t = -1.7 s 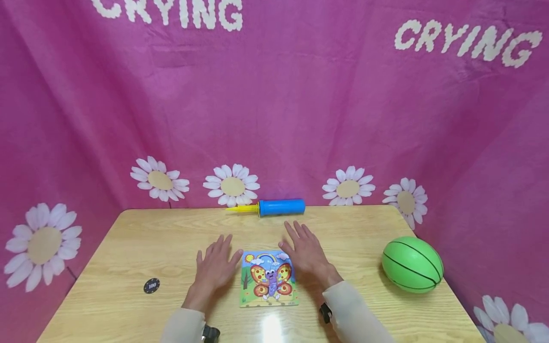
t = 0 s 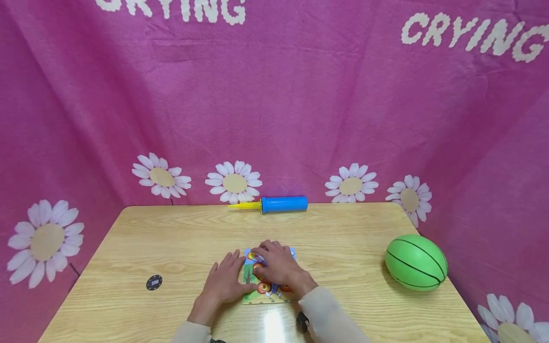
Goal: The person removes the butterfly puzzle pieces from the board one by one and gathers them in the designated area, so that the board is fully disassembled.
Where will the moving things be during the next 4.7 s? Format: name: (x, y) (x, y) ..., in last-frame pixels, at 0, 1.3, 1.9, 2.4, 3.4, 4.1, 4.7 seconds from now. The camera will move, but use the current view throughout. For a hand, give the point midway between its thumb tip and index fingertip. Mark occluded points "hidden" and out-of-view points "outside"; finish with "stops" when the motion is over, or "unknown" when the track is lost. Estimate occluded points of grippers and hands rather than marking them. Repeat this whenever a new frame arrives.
puzzle piece with yellow sun: (253, 257) (253, 257) (254, 257) (254, 257) (256, 256) (284, 252) (303, 253)
right hand: (257, 255) (256, 258) (255, 256) (256, 255) (261, 246) (287, 243) (305, 245)

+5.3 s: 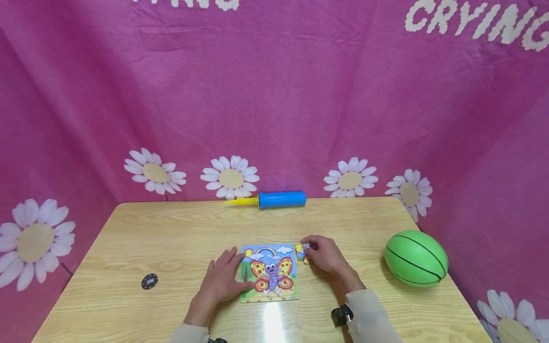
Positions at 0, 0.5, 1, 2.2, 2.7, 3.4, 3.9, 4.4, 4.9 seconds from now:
right hand: (305, 243) (305, 244) (304, 247) (280, 247) (270, 251) (263, 255) (263, 256) (265, 253) (269, 250)

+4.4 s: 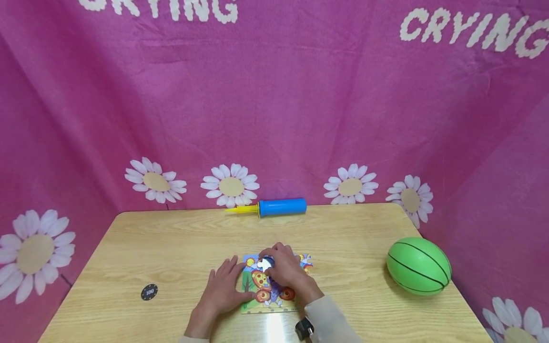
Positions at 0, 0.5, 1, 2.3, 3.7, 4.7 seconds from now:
puzzle piece with rainbow: (267, 262) (267, 261) (268, 261) (289, 255) (320, 260) (324, 259)
left hand: (256, 273) (256, 274) (256, 274) (259, 278) (258, 278) (261, 263)
right hand: (266, 260) (270, 257) (272, 256) (290, 245) (326, 249) (289, 261)

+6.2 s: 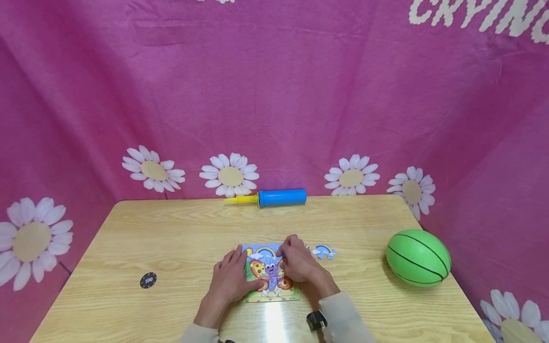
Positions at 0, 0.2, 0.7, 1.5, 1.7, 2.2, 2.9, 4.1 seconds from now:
puzzle piece with cloud and wing tip: (281, 252) (281, 252) (284, 251) (298, 247) (308, 245) (331, 245) (344, 249) (344, 251)
right hand: (283, 257) (283, 258) (282, 250) (300, 241) (310, 240) (335, 237) (349, 244) (299, 251)

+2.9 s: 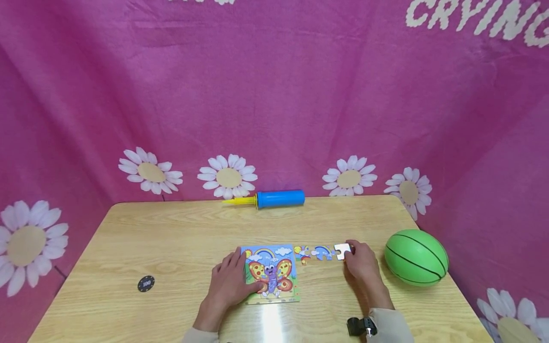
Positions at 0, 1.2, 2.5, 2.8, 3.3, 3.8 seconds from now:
right hand: (348, 244) (298, 252) (261, 267) stops

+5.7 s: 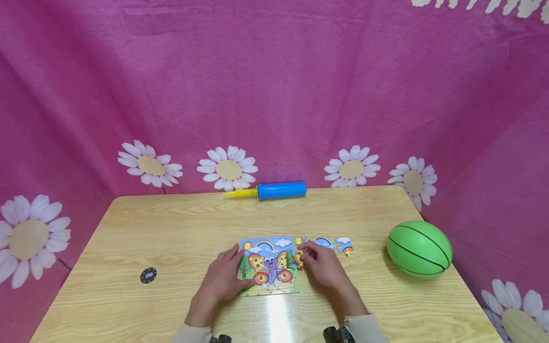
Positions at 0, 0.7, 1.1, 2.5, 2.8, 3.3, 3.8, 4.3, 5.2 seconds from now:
puzzle piece with tree and wing: (296, 257) (306, 263) (307, 264) (313, 264) stops
right hand: (303, 249) (311, 253) (311, 251) (275, 259) stops

